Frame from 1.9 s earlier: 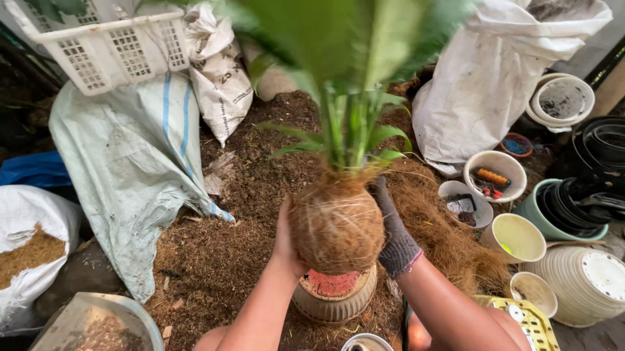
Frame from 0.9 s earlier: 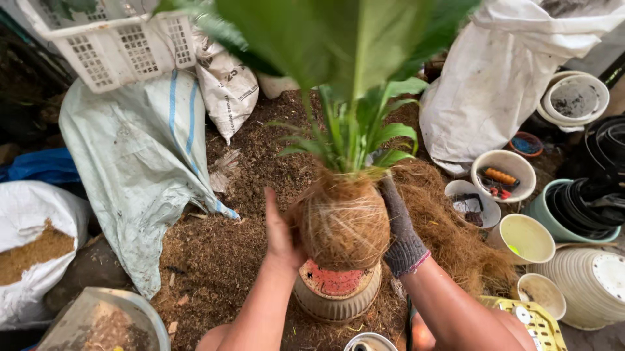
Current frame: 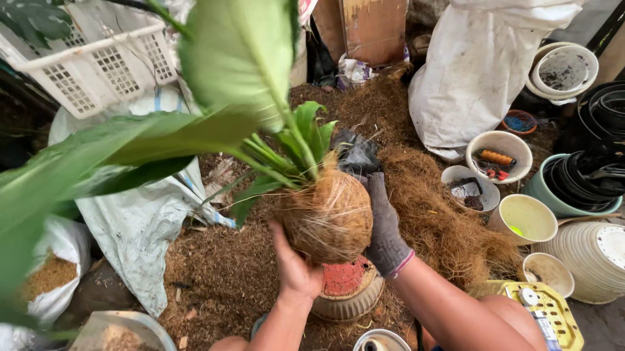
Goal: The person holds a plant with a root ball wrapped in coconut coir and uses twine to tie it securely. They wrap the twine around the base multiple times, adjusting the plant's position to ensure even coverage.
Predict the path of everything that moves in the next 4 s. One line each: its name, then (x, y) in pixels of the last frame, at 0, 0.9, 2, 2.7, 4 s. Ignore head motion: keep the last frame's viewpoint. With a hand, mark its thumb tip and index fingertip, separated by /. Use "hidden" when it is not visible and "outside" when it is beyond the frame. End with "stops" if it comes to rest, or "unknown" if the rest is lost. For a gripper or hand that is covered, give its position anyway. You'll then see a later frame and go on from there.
leafy plant with coir-wrapped root ball: (320, 207) (312, 216) (324, 210) (334, 212) (313, 197)
left hand: (271, 225)/(293, 203) (273, 212)/(288, 193) (271, 220)/(285, 207) (280, 206)/(312, 195) (263, 218)/(289, 194)
right hand: (382, 175)/(348, 177) (338, 198)/(335, 172) (355, 194)/(339, 185) (351, 190)/(337, 182) (298, 232)/(330, 166)

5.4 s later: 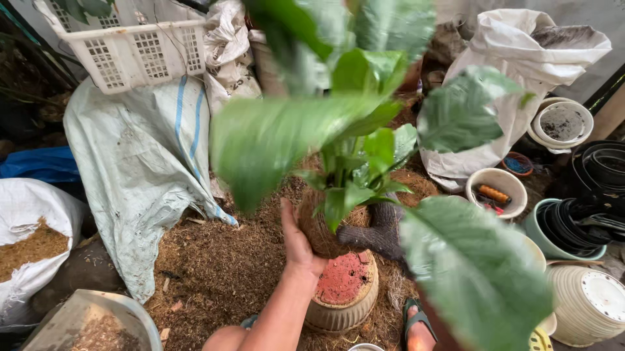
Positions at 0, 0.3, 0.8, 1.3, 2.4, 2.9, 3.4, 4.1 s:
leafy plant with coir-wrapped root ball: (334, 210) (341, 213) (337, 211) (340, 212) (358, 209) (350, 210) (366, 201) (345, 217)
left hand: (283, 203)/(320, 193) (303, 205)/(325, 198) (293, 210)/(318, 194) (289, 200)/(316, 188) (365, 269)/(312, 197) (353, 274)/(288, 192) (309, 233)/(328, 228) (300, 207)/(316, 208)
right hand: (347, 236)/(355, 201) (341, 237)/(348, 186) (358, 212)/(383, 179) (384, 185)/(372, 185) (378, 196)/(354, 190) (383, 193)/(354, 189) (414, 189)/(381, 176) (388, 200)/(363, 197)

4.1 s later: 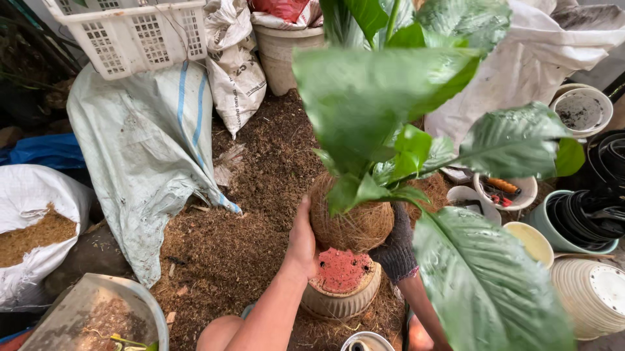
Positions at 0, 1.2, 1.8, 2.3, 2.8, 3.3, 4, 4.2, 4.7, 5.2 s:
leafy plant with coir-wrapped root ball: (352, 210) (344, 210) (352, 228) (344, 222) (343, 230) (342, 227) (332, 218) (331, 216) (337, 216) (349, 216)
left hand: (306, 199)/(322, 200) (298, 206)/(322, 191) (306, 199)/(339, 194) (299, 203)/(332, 197) (297, 209)/(326, 208) (297, 203)/(327, 195) (287, 202)/(323, 193) (285, 206)/(316, 192) (289, 211)/(321, 194) (290, 215)/(313, 198)
right hand: (397, 193)/(371, 189) (372, 211)/(377, 189) (405, 187)/(397, 177) (387, 206)/(366, 191) (387, 201)/(376, 195) (372, 212)/(371, 188) (343, 235)/(369, 180) (348, 229)/(372, 181) (363, 216)/(385, 184) (400, 186)/(359, 181)

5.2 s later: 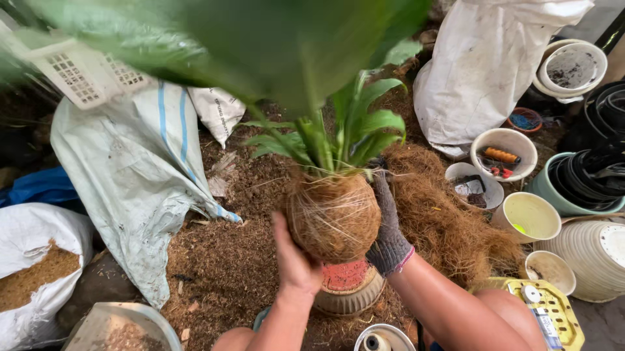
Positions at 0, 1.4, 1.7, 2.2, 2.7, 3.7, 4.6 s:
leafy plant with coir-wrapped root ball: (333, 207) (326, 210) (322, 206) (313, 207) (312, 208) (332, 205) (321, 202)
left hand: (271, 214)/(295, 193) (273, 191)/(302, 186) (282, 201)/(316, 190) (268, 203)/(300, 185) (268, 201)/(298, 186) (283, 190)/(310, 182) (269, 194)/(298, 183)
right hand: (381, 169)/(340, 169) (379, 161)/(351, 168) (372, 161)/(337, 170) (339, 216)/(348, 161) (332, 206)/(332, 162) (369, 186)/(358, 164) (340, 207)/(355, 161)

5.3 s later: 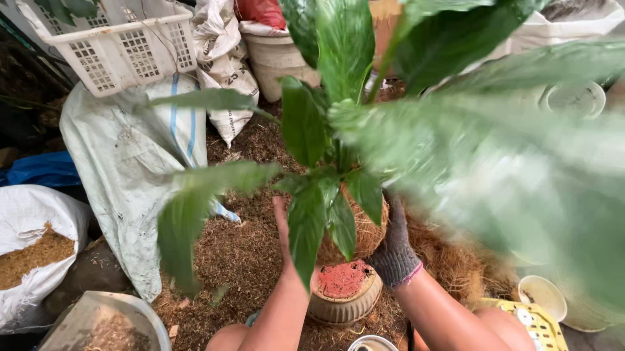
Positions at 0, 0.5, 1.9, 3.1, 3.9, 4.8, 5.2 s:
leafy plant with coir-wrapped root ball: (347, 210) (344, 209) (360, 197) (345, 215) (336, 219) (331, 217) (325, 219)
left hand: (276, 206)/(300, 201) (283, 211)/(312, 193) (279, 207)/(310, 197) (291, 204)/(313, 198) (279, 230)/(315, 210) (278, 225)/(308, 203) (275, 211)/(302, 196)
right hand: (387, 186)/(358, 180) (394, 195)/(353, 185) (393, 197)/(360, 196) (383, 197)/(352, 190) (386, 191)/(351, 185) (381, 199)/(360, 192) (383, 185)/(356, 182)

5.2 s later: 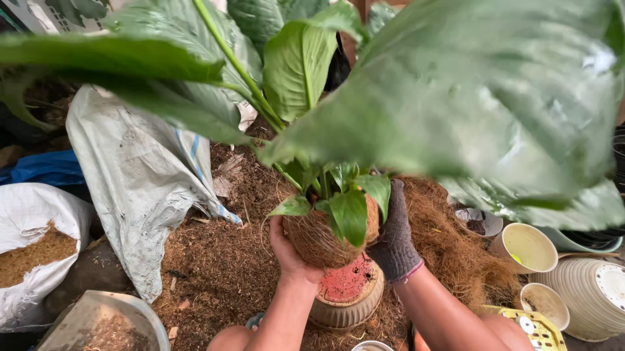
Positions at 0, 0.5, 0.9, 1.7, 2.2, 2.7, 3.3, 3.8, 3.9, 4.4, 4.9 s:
leafy plant with coir-wrapped root ball: (329, 216) (339, 212) (335, 208) (296, 210) (294, 209) (303, 214) (344, 259) (326, 231) (329, 232) (362, 291) (336, 249)
thin white twine: hidden hidden hidden (367, 227) (314, 264) (358, 263) (409, 201) (409, 261) (418, 223) (397, 211) hidden
left hand: (279, 208)/(306, 193) (272, 208)/(279, 186) (331, 201)/(320, 187) (261, 193)/(285, 186) (266, 194)/(279, 188) (287, 200)/(287, 200) (329, 245)/(330, 214) (303, 214)/(303, 210) (302, 217)/(304, 213) (339, 286)/(354, 259) (303, 230)/(315, 210)
right hand: (389, 184)/(361, 180) (385, 192)/(357, 186) (366, 201)/(373, 181) (391, 227)/(386, 222) (333, 281)/(316, 274) (380, 285)/(368, 268) (447, 181)/(445, 177) (468, 213)/(468, 213) (474, 199)/(474, 199) (412, 182)/(407, 179) (330, 274)/(325, 270)

